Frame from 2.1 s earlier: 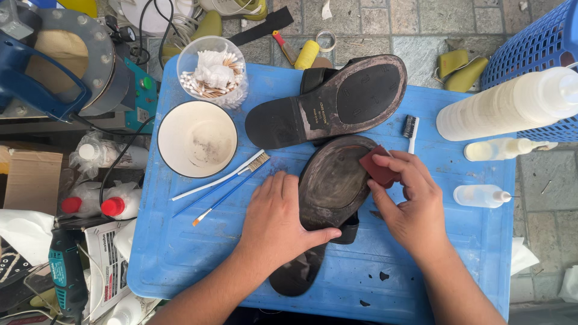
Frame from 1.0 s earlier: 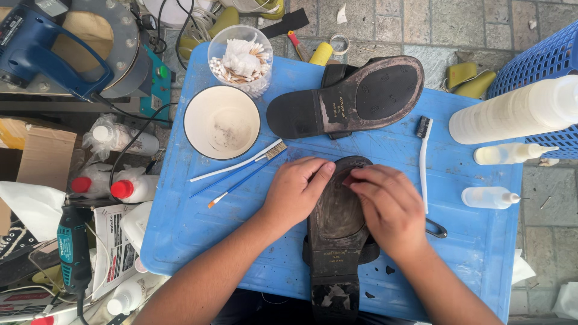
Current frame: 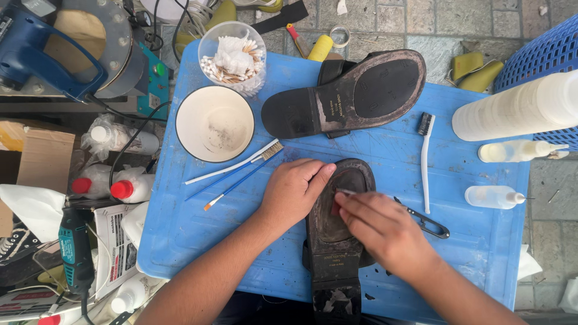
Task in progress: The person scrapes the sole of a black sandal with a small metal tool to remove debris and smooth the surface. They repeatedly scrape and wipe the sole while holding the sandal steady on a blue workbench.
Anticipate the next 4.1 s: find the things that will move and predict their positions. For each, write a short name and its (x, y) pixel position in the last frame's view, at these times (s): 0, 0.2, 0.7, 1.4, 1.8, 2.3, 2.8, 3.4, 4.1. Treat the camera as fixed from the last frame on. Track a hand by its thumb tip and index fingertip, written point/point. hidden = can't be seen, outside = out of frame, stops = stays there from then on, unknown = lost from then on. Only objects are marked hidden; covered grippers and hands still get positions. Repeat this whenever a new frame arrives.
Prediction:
small reddish-brown sandpaper piece: (340, 200) (349, 192) (354, 191) (333, 215) (357, 192) (347, 206) (346, 184) (337, 188) (344, 186)
right hand: (352, 227)/(346, 211) (361, 207)/(357, 198) (368, 204)/(360, 194) (347, 238)/(344, 228) (369, 198)/(365, 193) (366, 222)/(356, 212) (361, 196)/(356, 190) (354, 199)/(347, 194) (347, 194)/(355, 199)

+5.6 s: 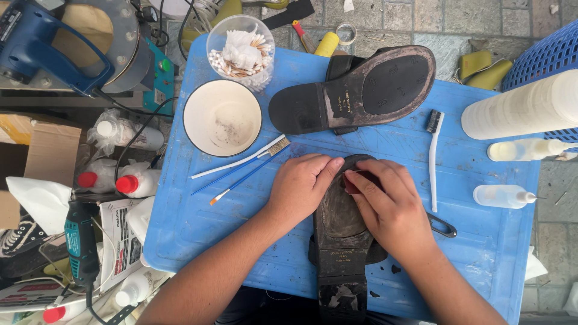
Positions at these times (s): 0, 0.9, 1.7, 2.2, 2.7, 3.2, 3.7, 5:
small reddish-brown sandpaper piece: (352, 183) (360, 189) (361, 190) (357, 177) (361, 178) (343, 187) (347, 185) (422, 172)
left hand: (341, 161)/(334, 170) (341, 161)/(329, 173) (342, 159)/(328, 172) (341, 160)/(330, 170) (341, 160)/(328, 171) (340, 158)/(328, 170) (339, 157)/(328, 168) (324, 182)/(326, 161)
right hand: (354, 194)/(350, 171) (356, 208)/(360, 178) (371, 186)/(367, 168) (359, 190)/(362, 169) (361, 187)/(361, 165) (350, 200)/(347, 173) (353, 196)/(349, 179) (416, 177)/(433, 158)

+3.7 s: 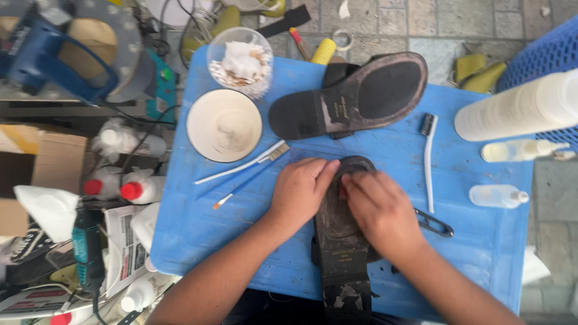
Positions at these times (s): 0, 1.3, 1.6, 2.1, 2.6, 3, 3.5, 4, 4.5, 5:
black sandal: (344, 239) (337, 233) (336, 230) (338, 216) (347, 223) (345, 224) stops
small reddish-brown sandpaper piece: (344, 191) (415, 179) (418, 179) (415, 177) (383, 180) (361, 182) (347, 188) (354, 177) (348, 178) (339, 193)
left hand: (336, 165)/(326, 175) (322, 189)/(324, 168) (326, 174)/(326, 163) (322, 146)/(323, 141) (331, 160)/(340, 150) (330, 156)/(337, 149) (329, 155)/(334, 151) (330, 154)/(335, 152) (331, 154)/(337, 152) (328, 152)/(332, 150)
right hand: (350, 202)/(346, 186) (409, 184)/(425, 165) (412, 179)/(424, 168) (412, 182)/(424, 173) (378, 185)/(384, 165) (352, 182)/(355, 172) (335, 188)/(335, 185) (345, 178)/(348, 174) (344, 180)/(345, 171) (334, 196)/(333, 186)

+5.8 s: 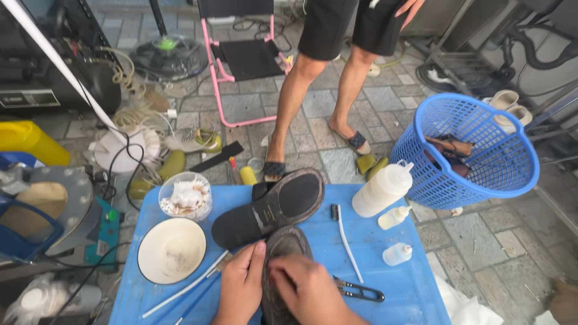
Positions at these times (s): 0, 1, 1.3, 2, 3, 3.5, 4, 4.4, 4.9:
black sandal: (280, 293) (284, 299) (285, 301) (286, 303) (278, 294) (283, 301) (308, 303) (309, 288) (303, 292)
small reddish-brown sandpaper piece: (274, 272) hidden hidden hidden (328, 242) hidden hidden hidden hidden
left hand: (262, 246)/(265, 247) (264, 241)/(265, 252) (262, 241)/(264, 249) (263, 241)/(269, 243) (265, 256)/(263, 230) (269, 255)/(271, 237) (253, 244)/(251, 243) (237, 253)/(239, 235) (293, 233)/(287, 221)
right hand: (277, 277)/(274, 266) (282, 262)/(280, 252) (287, 255)/(284, 246) (288, 262)/(278, 252) (330, 243)/(333, 231) (323, 274)/(322, 232) (321, 275)/(324, 242) (332, 260)/(334, 234) (335, 261)/(330, 235)

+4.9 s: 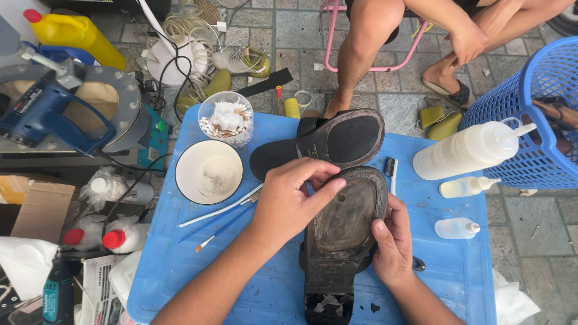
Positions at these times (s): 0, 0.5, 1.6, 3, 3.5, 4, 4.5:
black sandal: (339, 246) (339, 248) (313, 239) (308, 245) (344, 253) (460, 287) outside
small reddish-brown sandpaper piece: hidden hidden (368, 219) (390, 236) (423, 231) hidden hidden
left hand: (341, 184)/(336, 170) (333, 196)/(339, 171) (319, 191)/(322, 154) (312, 177)/(321, 161) (347, 209)/(361, 183) (442, 301)/(435, 253) outside
right hand: (379, 222)/(378, 193) (378, 231)/(374, 195) (357, 235)/(365, 205) (396, 226)/(389, 228) (385, 228)/(410, 227) (511, 292)/(533, 312) outside

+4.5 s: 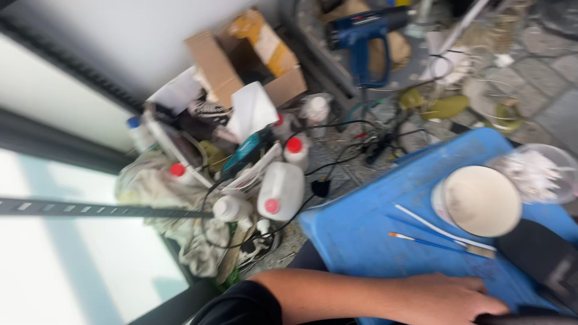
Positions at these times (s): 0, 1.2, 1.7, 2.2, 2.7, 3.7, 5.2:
black sandal: (510, 320) (337, 228) (311, 230) (328, 225) (314, 224) (317, 245) (316, 250)
small reddish-brown sandpaper piece: hidden (390, 222) (391, 219) (387, 215) (389, 212) (365, 207) hidden
left hand: outside/(509, 315) (365, 236)/(326, 185) (374, 256)/(339, 207) (365, 238)/(319, 190) (377, 261)/(347, 209) (315, 185)/(321, 166) (317, 186)/(320, 174)
right hand: (514, 306)/outside (362, 209)/(378, 214) (363, 207)/(377, 214) (361, 206)/(374, 212) (362, 202)/(375, 208) (366, 212)/(380, 204) (332, 220)/(328, 206)

